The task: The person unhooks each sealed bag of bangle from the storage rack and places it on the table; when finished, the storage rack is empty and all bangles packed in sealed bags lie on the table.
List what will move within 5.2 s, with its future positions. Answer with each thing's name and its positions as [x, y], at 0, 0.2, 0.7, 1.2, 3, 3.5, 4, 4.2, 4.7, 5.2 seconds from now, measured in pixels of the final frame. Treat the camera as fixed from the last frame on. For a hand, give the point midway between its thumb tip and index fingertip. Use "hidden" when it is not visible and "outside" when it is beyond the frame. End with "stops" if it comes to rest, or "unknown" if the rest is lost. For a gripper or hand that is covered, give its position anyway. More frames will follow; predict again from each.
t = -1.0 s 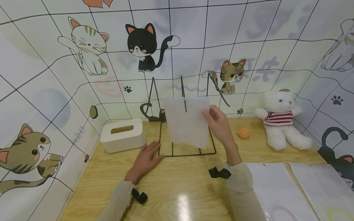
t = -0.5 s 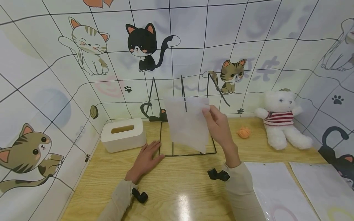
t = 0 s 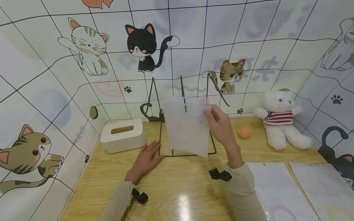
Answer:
clear sealed bag with pale grey bangle: [187, 125] [187, 125] [187, 127] [189, 127] [179, 161] [181, 162] [192, 174] [194, 176] [199, 183] [214, 186]
right hand: [206, 111] [207, 113] [207, 113] [207, 113] [191, 138] [192, 138] [199, 144] [198, 148] [206, 153] [225, 155]

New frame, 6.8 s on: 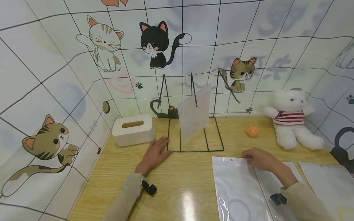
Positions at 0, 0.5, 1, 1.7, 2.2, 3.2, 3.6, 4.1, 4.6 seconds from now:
clear sealed bag with pinkish bangle: [195, 114] [195, 114] [195, 114] [195, 114] [195, 114] [200, 121] [201, 124] [202, 130] [196, 139]
right hand: [247, 162] [246, 159] [234, 134] [220, 97] [216, 91] [219, 98] [220, 100] [221, 105] [217, 114]

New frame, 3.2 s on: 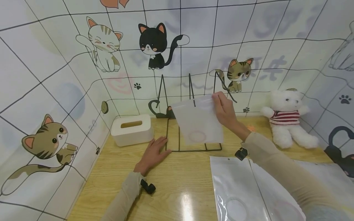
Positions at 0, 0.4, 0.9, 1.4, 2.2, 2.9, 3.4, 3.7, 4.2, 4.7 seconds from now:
clear sealed bag with pinkish bangle: [198, 120] [199, 124] [200, 129] [194, 138] [180, 161] [188, 171] [190, 182] [190, 187] stops
right hand: [216, 98] [217, 100] [218, 105] [214, 114] [198, 135] [201, 143] [203, 153] [203, 159] [207, 163] [206, 157]

